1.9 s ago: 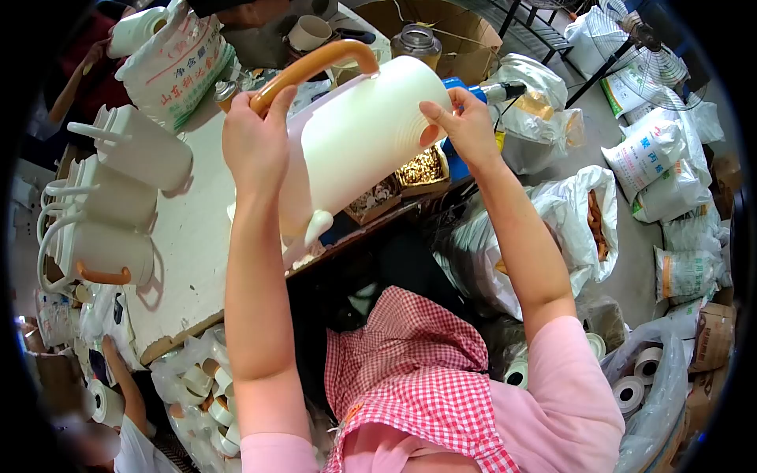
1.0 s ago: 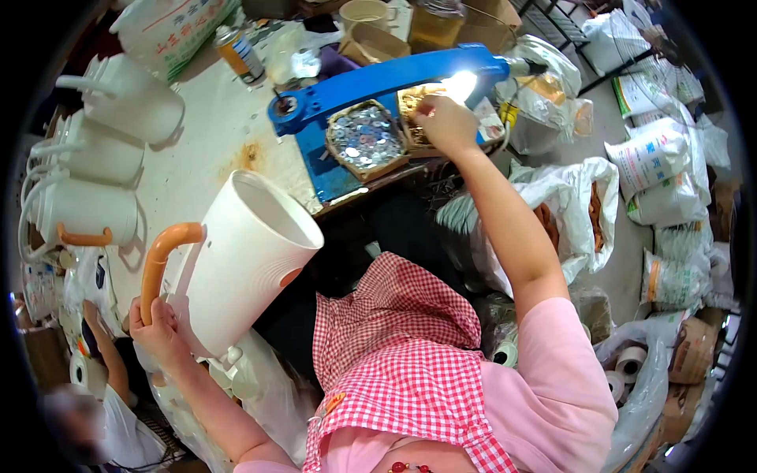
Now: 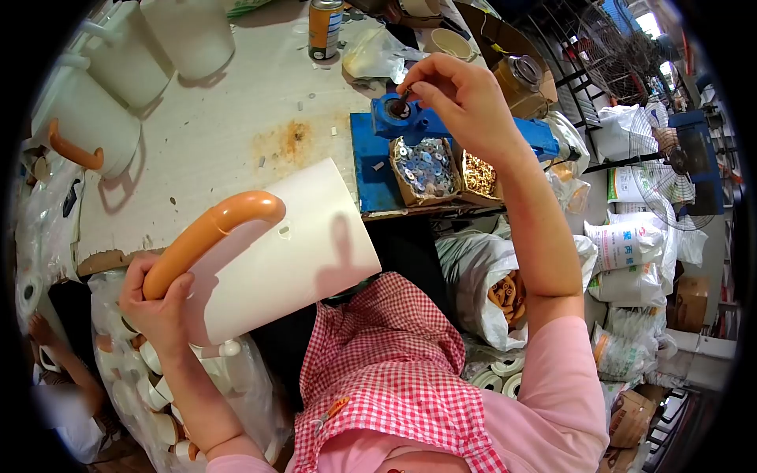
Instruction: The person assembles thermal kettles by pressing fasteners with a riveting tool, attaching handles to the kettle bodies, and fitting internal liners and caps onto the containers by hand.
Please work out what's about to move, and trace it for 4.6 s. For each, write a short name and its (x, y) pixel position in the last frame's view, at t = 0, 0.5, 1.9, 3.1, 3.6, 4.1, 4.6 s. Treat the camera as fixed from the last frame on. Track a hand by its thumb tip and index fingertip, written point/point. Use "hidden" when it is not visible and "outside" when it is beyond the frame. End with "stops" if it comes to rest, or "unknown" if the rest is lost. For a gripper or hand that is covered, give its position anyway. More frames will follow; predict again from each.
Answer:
white kettle body with orange handle: (278, 258) (276, 253) (264, 246) (380, 113) (392, 131) stops
small silver washer: hidden (419, 162) (414, 89) hidden hidden hidden hidden
left hand: (185, 270)/(165, 265) (173, 270)/(161, 266) (158, 263)/(142, 259) (347, 48)/(313, 47) (422, 66)/(396, 55) (412, 77)/(390, 61) (422, 83)/(394, 64)
right hand: (417, 85)/(412, 82) (424, 171)/(421, 164) (423, 136)/(430, 127) (445, 114)/(426, 108) (446, 114)/(421, 103) (444, 111)/(421, 96) (446, 113)/(426, 96)

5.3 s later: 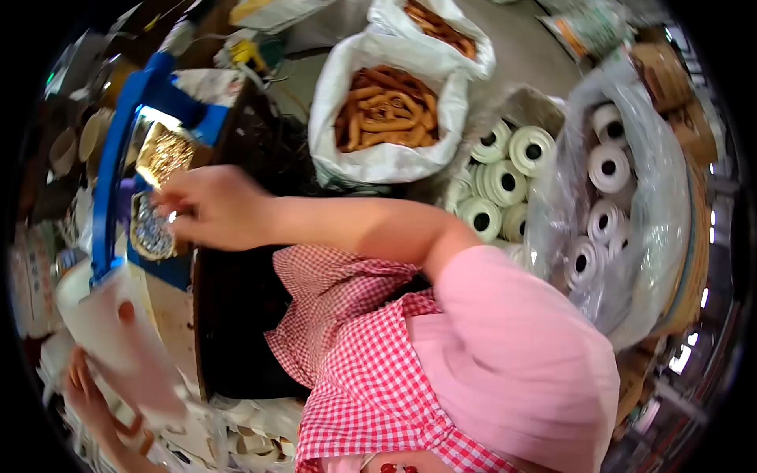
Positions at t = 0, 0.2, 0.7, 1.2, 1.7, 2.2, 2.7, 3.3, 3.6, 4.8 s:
white kettle body with orange handle: (121, 337) (193, 398) (292, 315) (268, 325) (233, 357) (280, 291) (276, 290) (282, 307) (275, 314) outside
white round threaded base cap: hidden hidden hidden (364, 233) (307, 261) (161, 301) (175, 299) (256, 230) (216, 318) hidden
left hand: (76, 365)/(75, 349) (153, 429)/(148, 421) (280, 397)/(245, 387) (259, 427)/(243, 418) (234, 423)/(215, 410) (276, 399)/(241, 387) (276, 400)/(246, 389) (299, 401)/(278, 401) (308, 391)/(280, 389) unknown
right hand: (174, 228)/(168, 201) (481, 138)/(486, 128) (424, 189)/(427, 169) (386, 246)/(372, 173) (333, 276)/(300, 272) (222, 325)/(159, 284) (226, 325)/(175, 294) (171, 191)/(196, 214) (118, 301)/(149, 300) outside

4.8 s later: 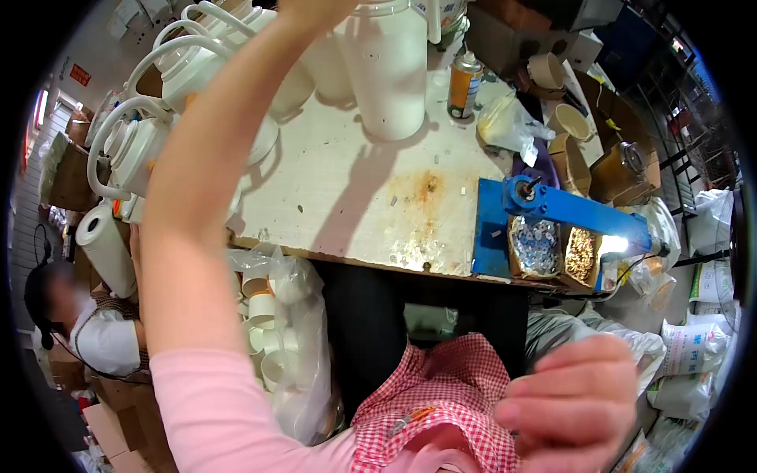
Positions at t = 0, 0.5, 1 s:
white kettle body without side handle: (388, 65) (393, 381) (447, 377)
left hand: outside (82, 277)/(77, 250) (357, 352)/(360, 334)
right hand: (497, 439)/(479, 449) (476, 294)/(464, 274) (563, 327)/(562, 326)

